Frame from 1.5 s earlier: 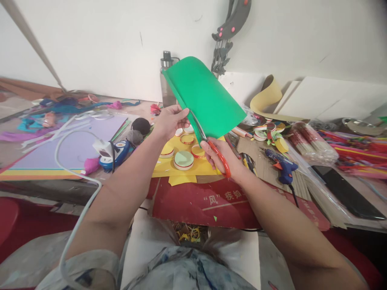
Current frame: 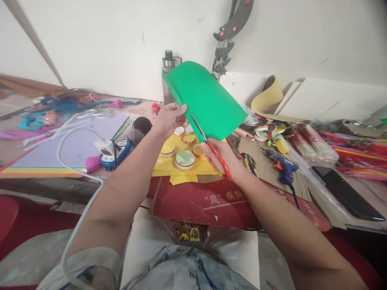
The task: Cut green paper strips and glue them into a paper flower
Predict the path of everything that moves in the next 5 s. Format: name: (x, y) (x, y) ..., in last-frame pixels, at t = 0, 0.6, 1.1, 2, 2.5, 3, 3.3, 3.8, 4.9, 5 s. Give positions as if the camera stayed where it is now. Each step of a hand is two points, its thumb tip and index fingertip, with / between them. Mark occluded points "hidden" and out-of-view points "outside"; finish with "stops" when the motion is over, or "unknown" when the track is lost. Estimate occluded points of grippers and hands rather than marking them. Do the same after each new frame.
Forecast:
green paper strips: (183, 109) (184, 108) (186, 112) (185, 115) (188, 118) (188, 118) (189, 119) (190, 120) stops
left hand: (195, 102)/(180, 111) (194, 101)/(182, 110) (196, 102)/(182, 112) (187, 94)/(180, 106) (195, 99)/(185, 111) (193, 100)/(185, 111) (195, 100)/(186, 111) (194, 100)/(186, 111) (187, 95)/(181, 106) (187, 96)/(179, 107)

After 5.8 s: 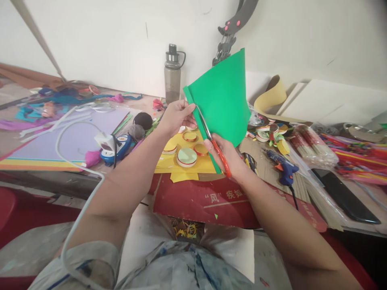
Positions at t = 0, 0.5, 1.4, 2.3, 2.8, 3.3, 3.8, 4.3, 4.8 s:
green paper sheet: (222, 99) (223, 99) (222, 99) (223, 102) (221, 101) (220, 100) (217, 97) (216, 89) (224, 88)
scissors with red and yellow handles: (213, 142) (213, 142) (213, 142) (213, 144) (210, 143) (206, 138) (203, 137) (206, 134) (213, 132)
left hand: (203, 101)/(190, 110) (203, 102)/(191, 110) (198, 94)/(189, 106) (202, 98)/(189, 110) (197, 91)/(186, 103) (198, 86)/(182, 100) (194, 84)/(179, 98) (194, 76)/(180, 92) (206, 76)/(187, 91)
right hand: (199, 141)/(213, 150) (200, 140)/(215, 151) (200, 140)/(215, 152) (199, 141)/(212, 152) (197, 142)/(212, 153) (193, 137)/(205, 146) (189, 135)/(203, 145) (190, 131)/(206, 142) (199, 132)/(210, 141)

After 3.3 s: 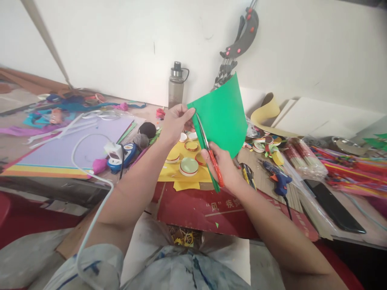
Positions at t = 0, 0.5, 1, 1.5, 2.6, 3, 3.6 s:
green paper sheet: (222, 117) (219, 114) (219, 108) (226, 108) (222, 110) (220, 109) (212, 131)
green paper strips: (203, 145) (199, 144) (201, 142) (208, 144) (206, 144) (204, 143) (198, 136)
scissors with red and yellow handles: (209, 151) (203, 146) (204, 144) (216, 142) (212, 133) (206, 129) (217, 136)
left hand: (202, 104)/(187, 115) (199, 102)/(184, 113) (200, 96)/(186, 109) (210, 98)/(193, 109) (207, 100)/(192, 110) (204, 100)/(188, 109) (182, 95)/(174, 104)
right hand: (197, 150)/(208, 158) (193, 148)/(206, 156) (195, 145)/(208, 154) (203, 145)/(212, 154) (199, 137)/(213, 148) (195, 134)/(209, 145) (211, 135)/(215, 149)

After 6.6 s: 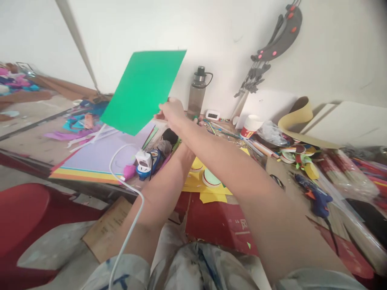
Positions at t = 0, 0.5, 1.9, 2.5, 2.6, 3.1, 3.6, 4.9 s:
green paper sheet: (154, 104) (111, 130) stops
green paper strips: hidden hidden (207, 138) (215, 146) (220, 148) (237, 153) (244, 150) (235, 115)
scissors with red and yellow handles: (274, 219) (274, 219) (266, 213) (243, 171) stops

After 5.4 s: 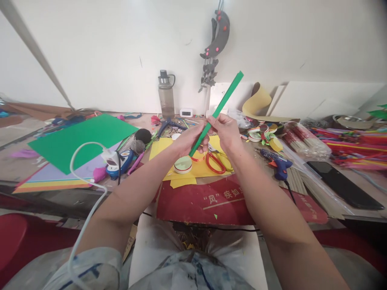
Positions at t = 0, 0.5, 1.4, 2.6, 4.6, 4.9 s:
green paper strips: (216, 114) (216, 126) (182, 112) (175, 103) (193, 124) (190, 120)
scissors with red and yellow handles: (215, 158) (215, 158) (215, 158) (214, 159) (210, 138) (205, 142)
left hand: (210, 122)/(209, 134) (206, 137)/(206, 143) (188, 108)/(183, 111) (186, 109)/(182, 116) (194, 113)/(188, 109) (195, 115)/(189, 115)
right hand: (206, 114)/(210, 126) (230, 102)/(232, 120) (205, 118)/(208, 118) (193, 139)/(195, 147) (198, 139)/(200, 135) (193, 143)/(196, 142)

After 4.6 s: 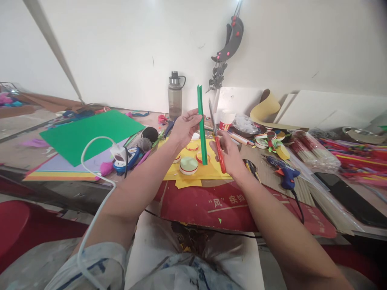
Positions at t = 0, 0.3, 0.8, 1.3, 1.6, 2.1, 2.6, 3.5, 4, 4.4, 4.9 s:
green paper strips: (202, 125) (200, 121) (211, 141) (212, 131) (212, 128) (211, 130) (206, 123) (171, 99) (179, 102) stops
scissors with red and yellow handles: (217, 141) (212, 145) (222, 138) (225, 138) (227, 138) (226, 138) (226, 139) (217, 149) stops
left hand: (204, 114)/(199, 110) (205, 117)/(200, 116) (216, 131)/(210, 128) (215, 124)/(211, 122) (215, 127)/(210, 122) (218, 129)/(210, 127) (219, 127)/(208, 127) (182, 100)/(178, 103) (192, 105)/(184, 108) stops
right hand: (207, 141)/(208, 137) (202, 144)/(204, 144) (212, 136)/(216, 134) unknown

